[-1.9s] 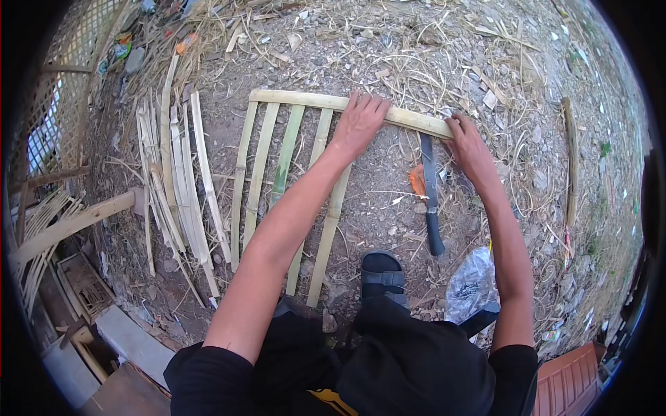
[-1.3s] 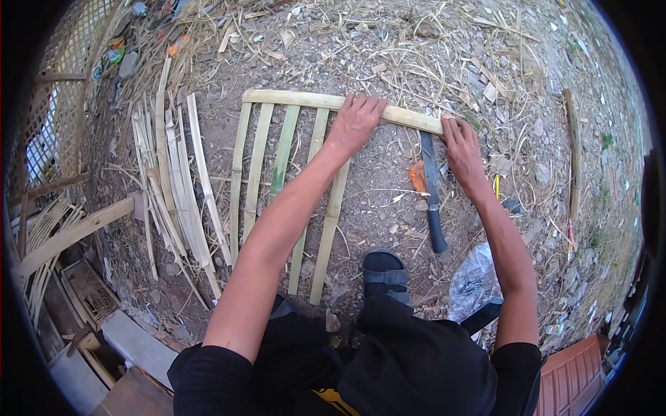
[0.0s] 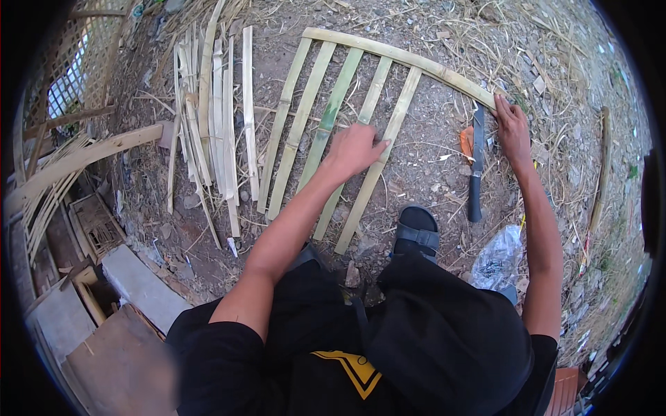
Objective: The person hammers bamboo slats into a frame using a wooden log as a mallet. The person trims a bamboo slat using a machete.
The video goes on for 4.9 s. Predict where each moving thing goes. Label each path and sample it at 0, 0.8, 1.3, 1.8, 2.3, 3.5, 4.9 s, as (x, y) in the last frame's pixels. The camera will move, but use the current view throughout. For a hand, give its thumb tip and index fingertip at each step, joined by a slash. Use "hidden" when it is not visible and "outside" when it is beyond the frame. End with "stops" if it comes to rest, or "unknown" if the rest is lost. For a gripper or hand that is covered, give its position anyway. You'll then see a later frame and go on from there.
machete with black handle: (477, 164) (477, 164) (477, 164) (477, 164) (477, 164) (476, 172) (545, 166)
left hand: (384, 141)/(371, 140) (384, 170)/(362, 159) (379, 171)/(361, 157) (380, 175)/(365, 163) (378, 175)/(363, 163) (381, 172)/(366, 158) (417, 113)/(412, 108)
right hand: (497, 113)/(497, 94) (490, 110)/(498, 92) (490, 108)/(495, 94) (495, 262)/(499, 265) (484, 272)/(487, 268) (465, 212)/(478, 218) (558, 146)/(562, 142)

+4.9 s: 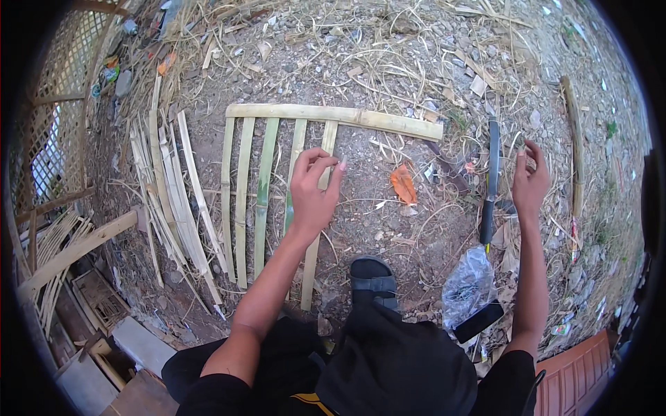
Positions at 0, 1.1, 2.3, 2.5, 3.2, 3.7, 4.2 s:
wooden log mallet: (575, 146) (572, 122) (396, 87) (402, 81) (433, 88) (470, 66) (410, 26)
bamboo slat frame: (291, 175) (291, 175) (291, 175) (291, 175) (304, 170) (296, 175) (296, 170)
left hand: (346, 171)/(341, 167) (343, 177)/(341, 185) (336, 198)/(325, 196) (335, 200)/(323, 198) (353, 150)/(344, 146) (347, 149)/(340, 148) (341, 159)/(337, 155)
right hand: (521, 151)/(526, 144) (555, 179)/(560, 186) (420, 159)/(436, 149) (419, 159)/(436, 148) (432, 162)/(447, 150) (464, 122)/(477, 118) (445, 110)/(451, 100)

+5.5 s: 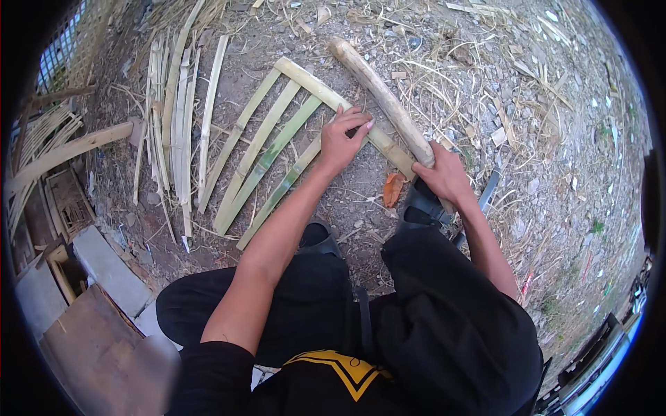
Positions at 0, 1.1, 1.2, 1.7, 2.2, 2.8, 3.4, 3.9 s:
left hand: (368, 123)/(370, 117) (358, 128)/(360, 122) (353, 128)/(353, 122) (354, 140)/(354, 135) (354, 141)/(354, 133) (356, 142)/(357, 134) (359, 140)/(360, 132) (358, 135)/(358, 127)
right hand: (415, 163)/(430, 151) (389, 166)/(399, 157) (390, 163)/(400, 154) (390, 158)/(400, 149) (389, 158)/(399, 150) (389, 158)/(400, 150) stops

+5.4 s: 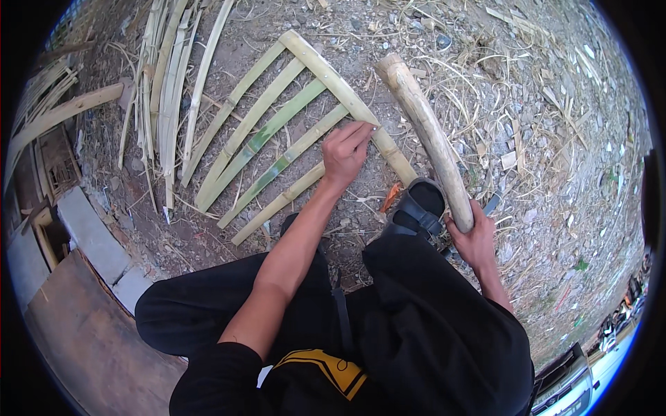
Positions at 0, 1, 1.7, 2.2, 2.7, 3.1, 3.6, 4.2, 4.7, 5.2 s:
wooden log mallet: (431, 137) (425, 171) (426, 172) (450, 166) (444, 168) (438, 170) (455, 158) (436, 168) stops
right hand: (450, 218)/(460, 209) (456, 240)/(467, 228) (462, 246)/(470, 233) (465, 245)/(472, 231) (463, 244)/(469, 230) (461, 246)/(466, 230) (462, 244)/(466, 224) (461, 243)/(462, 223) (464, 235)/(471, 223) (466, 235)/(472, 221)

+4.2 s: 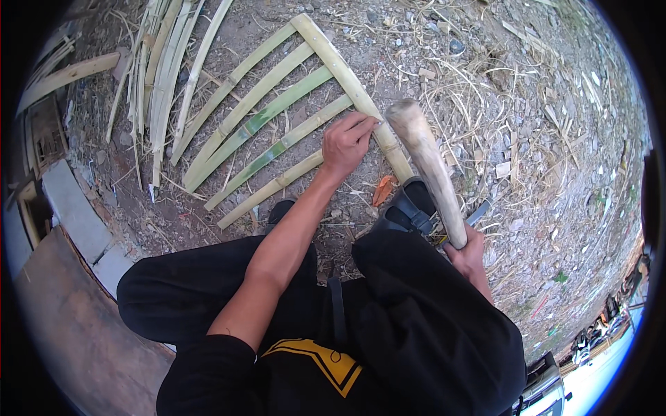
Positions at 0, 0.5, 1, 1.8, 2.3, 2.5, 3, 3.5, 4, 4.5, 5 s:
wooden log mallet: (432, 168) (434, 164) (434, 165) (451, 156) (444, 152) (420, 169) (419, 166) (432, 150) (426, 153) (450, 134) (418, 159)
left hand: (371, 127)/(374, 121) (372, 128)/(373, 123) (375, 127)/(375, 120) (377, 124)/(374, 114) (375, 126)/(357, 118) (375, 127)/(355, 119) (373, 124)/(354, 116) stops
right hand: (449, 244)/(452, 225) (453, 237)/(461, 226) (455, 237)/(461, 224) (456, 234)/(463, 224) (457, 231)/(464, 221) (456, 233)/(463, 223) (453, 228)/(462, 221) (460, 224)/(465, 210) (463, 218)/(471, 208) (466, 212)/(472, 200) (464, 216)/(469, 209)

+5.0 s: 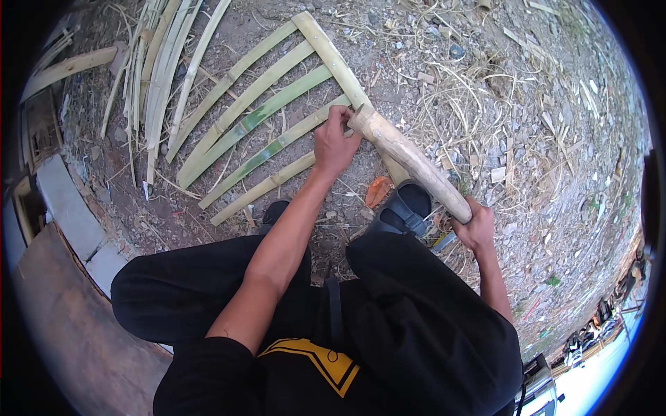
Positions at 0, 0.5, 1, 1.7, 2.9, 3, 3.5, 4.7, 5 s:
wooden log mallet: (414, 161) (462, 119) (441, 131) (418, 137) (425, 153) (426, 144) (414, 145) (415, 151) (422, 108)
left hand: (373, 125)/(349, 115) (371, 129)/(353, 113) (361, 63)/(356, 42) (358, 53)/(361, 30) (352, 52)/(360, 29) (349, 53)/(359, 30) (347, 57)/(349, 31) stops
right hand: (458, 219)/(463, 212) (450, 197)/(462, 187) (447, 206)/(459, 198) (450, 201)/(458, 192) (467, 210)/(471, 195) (467, 208)/(469, 193) (461, 209)/(465, 196) (456, 213)/(466, 205) (463, 207)/(467, 192)

